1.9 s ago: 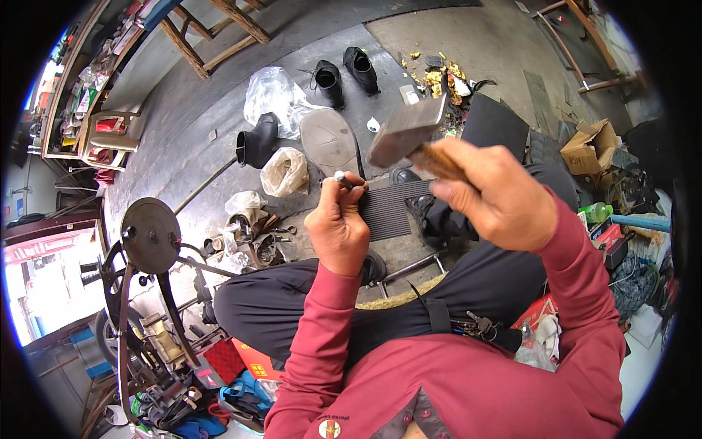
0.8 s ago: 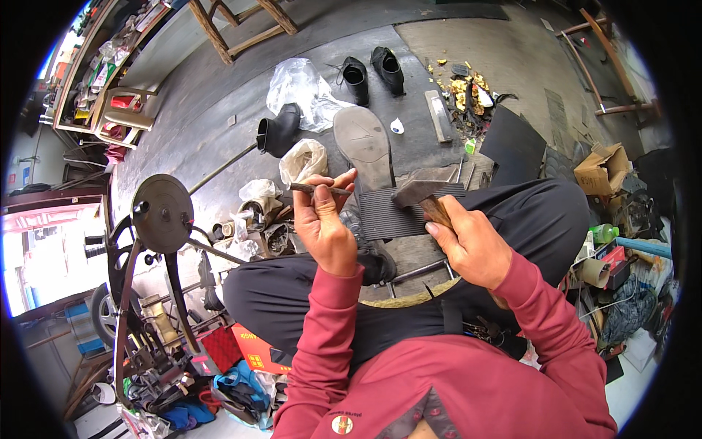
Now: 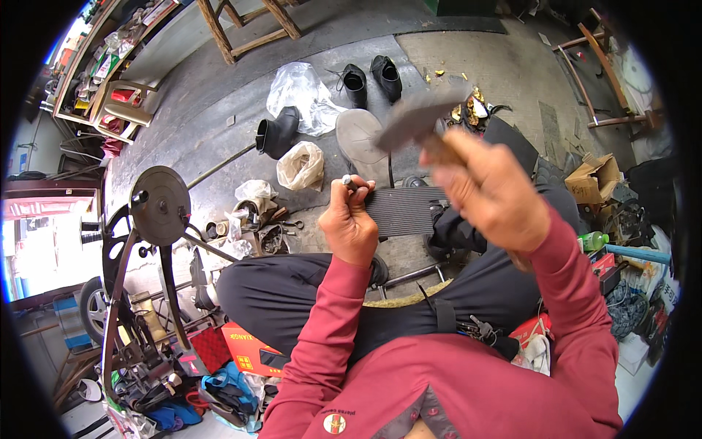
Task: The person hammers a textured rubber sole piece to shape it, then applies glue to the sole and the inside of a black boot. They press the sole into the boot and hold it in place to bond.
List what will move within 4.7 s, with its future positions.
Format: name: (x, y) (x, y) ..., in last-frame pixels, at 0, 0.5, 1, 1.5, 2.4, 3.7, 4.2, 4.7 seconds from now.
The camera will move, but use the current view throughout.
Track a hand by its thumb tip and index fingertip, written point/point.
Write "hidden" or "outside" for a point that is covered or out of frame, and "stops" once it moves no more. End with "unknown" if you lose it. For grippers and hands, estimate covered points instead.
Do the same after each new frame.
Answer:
wooden-handled hammer: (433, 140) (432, 172) (422, 217) (427, 211) (433, 219) (477, 186) (544, 129) hidden
metal nail punch: (350, 183) (333, 178) (338, 226) (345, 222) (330, 211) (382, 219) (337, 205) (325, 215)
left hand: (355, 186)/(360, 185) (346, 179)/(352, 180) (353, 221)/(359, 217) (359, 221)/(367, 217) (331, 208)/(342, 204) (378, 221)/(390, 213) (333, 200)/(342, 193) (328, 214)/(326, 207)
right hand: (442, 170)/(432, 156) (433, 202)/(440, 191) (425, 241)/(438, 228) (430, 231)/(439, 226) (436, 238)/(448, 227) (453, 230)/(449, 199) (545, 147)/(551, 147) (488, 237)/(493, 240)

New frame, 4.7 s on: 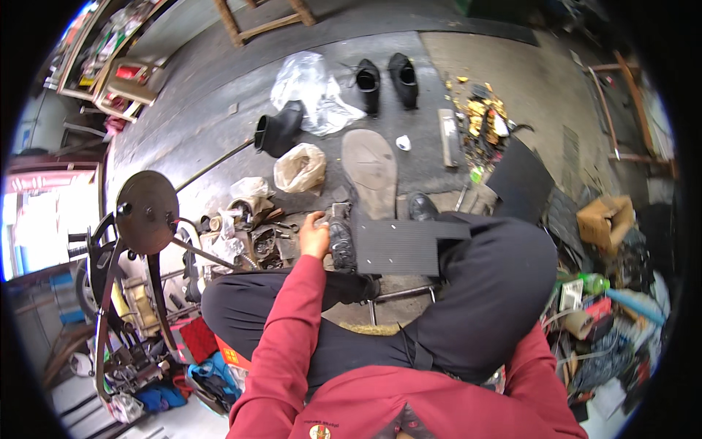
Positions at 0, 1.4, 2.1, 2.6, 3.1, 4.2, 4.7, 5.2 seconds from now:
black leather ankle boot: (372, 181) (368, 219) (415, 90) (385, 170) (380, 186) (272, 191) (301, 206) (305, 176)
ribbed black rubber sole piece: (400, 246) (404, 214) (488, 143) (485, 161) (460, 151) hidden (359, 197) (370, 181)
left hand: (324, 222)/(323, 213) (204, 198)/(207, 180) (360, 194)/(320, 133) (405, 243)/(421, 201) (429, 198)/(440, 156) (266, 182)/(273, 165) (294, 193)/(294, 183) (315, 187)/(314, 179)
right hand: (489, 262)/(493, 265) (398, 247)/(404, 210) (510, 102)/(475, 77) (489, 165)/(449, 112) (480, 197)/(433, 128) (466, 271)/(462, 268) (418, 172)/(425, 152) (408, 152)/(408, 145)

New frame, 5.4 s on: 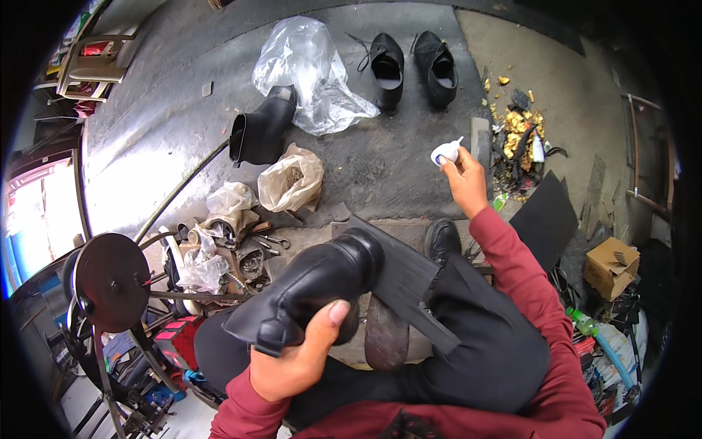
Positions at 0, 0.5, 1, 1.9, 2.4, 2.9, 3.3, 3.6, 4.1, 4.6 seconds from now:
black leather ankle boot: (310, 288) (325, 332) (333, 353) (336, 349) (327, 339) (308, 331) (232, 351) (234, 341) (290, 323) (433, 400)
ribbed black rubber sole piece: (401, 280) (408, 316) (406, 338) (410, 331) (403, 322) (389, 309) (279, 299) (276, 329) (390, 303) (496, 423)
small white glue bottle: (445, 154) (530, 393) (455, 373) (467, 365) (457, 353) (524, 300) (464, 171) (437, 156) stops
left hand: (341, 308)/(337, 278) (367, 339)/(361, 315) (379, 354)/(384, 341) (373, 352)/(380, 336) (363, 342)/(367, 327) (327, 339)/(323, 313) (265, 347)/(251, 320) (270, 353)/(265, 327) (338, 369)/(338, 347) (437, 426)/(460, 412)
right hand: (442, 159)/(441, 153) (521, 333)/(522, 274) (437, 338)/(453, 303) (438, 336)/(459, 307) (431, 334)/(453, 307) (491, 274)/(511, 239) (452, 166)/(465, 158) (435, 158)/(444, 151) (465, 155)/(481, 134) (586, 358)/(521, 351)

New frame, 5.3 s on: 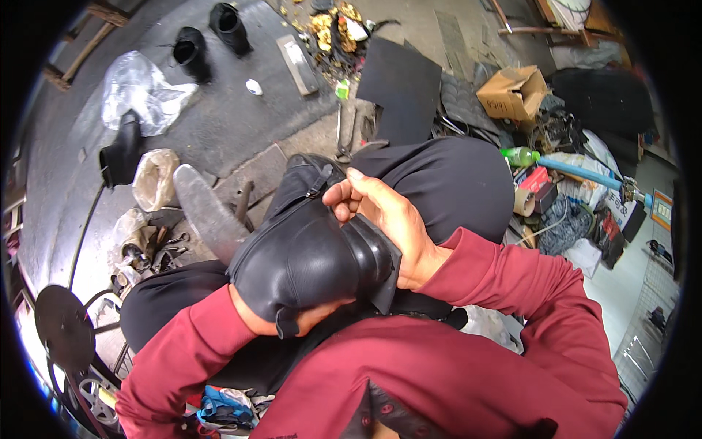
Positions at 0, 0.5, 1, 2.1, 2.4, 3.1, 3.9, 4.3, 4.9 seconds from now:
black leather ankle boot: (307, 252) (304, 236) (305, 228) (314, 220) (324, 214) (321, 213) (322, 207) (325, 207) (323, 200)
ribbed black rubber sole piece: (388, 274) (378, 267) (371, 272) (369, 271) (383, 265) (372, 270) (378, 265) (390, 254) (384, 256)
left hand: (345, 303)/(358, 252) (344, 279)/(359, 246) (340, 274)/(352, 236) (354, 251)/(357, 231) (358, 237)/(362, 215) (355, 243)/(357, 220) (361, 236)/(362, 215) (358, 218)/(363, 203) (360, 226)/(362, 211)
right hand: (356, 172)/(330, 202) (350, 183)/(335, 190) (342, 176)/(331, 183) (402, 142)/(329, 135) (457, 136)/(363, 109) (378, 173)/(338, 148) (391, 152)/(341, 130) (410, 126)/(352, 113) (398, 140)/(353, 125)

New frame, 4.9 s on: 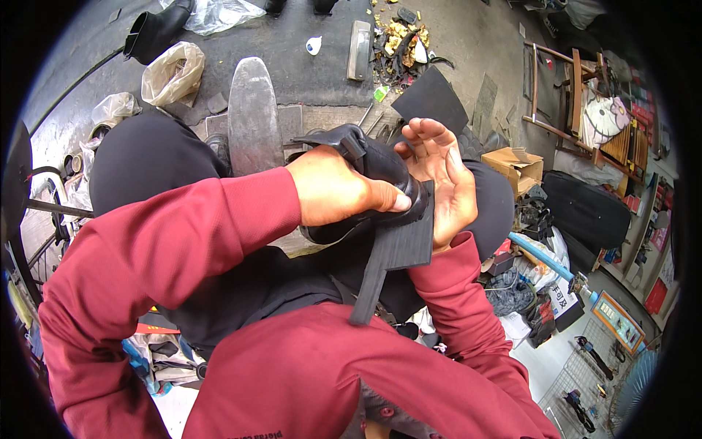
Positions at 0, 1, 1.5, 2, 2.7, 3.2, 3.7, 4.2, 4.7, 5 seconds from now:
black leather ankle boot: (367, 167) (355, 188) (349, 194) (339, 189) (331, 190) (323, 185) (321, 186) (323, 183) stops
ribbed black rubber sole piece: (401, 241) (396, 259) (393, 262) (385, 267) (365, 268) (358, 263) (359, 259) (361, 253) stops
left hand: (400, 204)/(393, 194) (378, 239)/(393, 223) (373, 245)/(391, 228) (365, 245)/(373, 230) (349, 238)/(362, 221) (340, 229)/(353, 213) (333, 230)/(351, 211) (340, 225)/(350, 212) (344, 225)/(358, 216) (339, 222)/(354, 212)
right hand: (459, 152)/(425, 121) (445, 190)/(403, 112) (454, 177)/(391, 117) (358, 189)/(366, 137) (360, 186)/(357, 131) (354, 177)/(355, 123) (350, 177)/(349, 122) (348, 174)/(354, 124) (350, 173)/(354, 126) (355, 174)/(356, 126)

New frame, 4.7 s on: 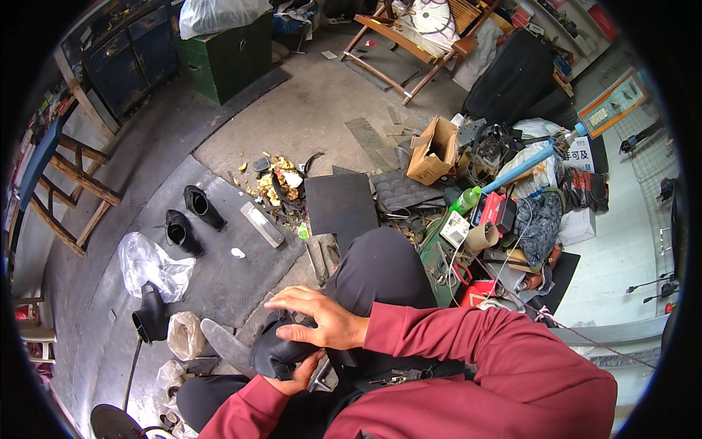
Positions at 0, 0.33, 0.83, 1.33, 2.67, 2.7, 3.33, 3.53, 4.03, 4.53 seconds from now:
left hand: (320, 354)/(320, 345) (318, 354)/(318, 344) (318, 353)/(317, 344) (322, 353)/(317, 340) (321, 352)/(313, 332) stops
right hand: (281, 338)/(270, 308) (281, 337)/(270, 308) (282, 333)/(271, 306) (281, 330)/(270, 304) (281, 324)/(272, 304) (281, 324)/(272, 304) unknown

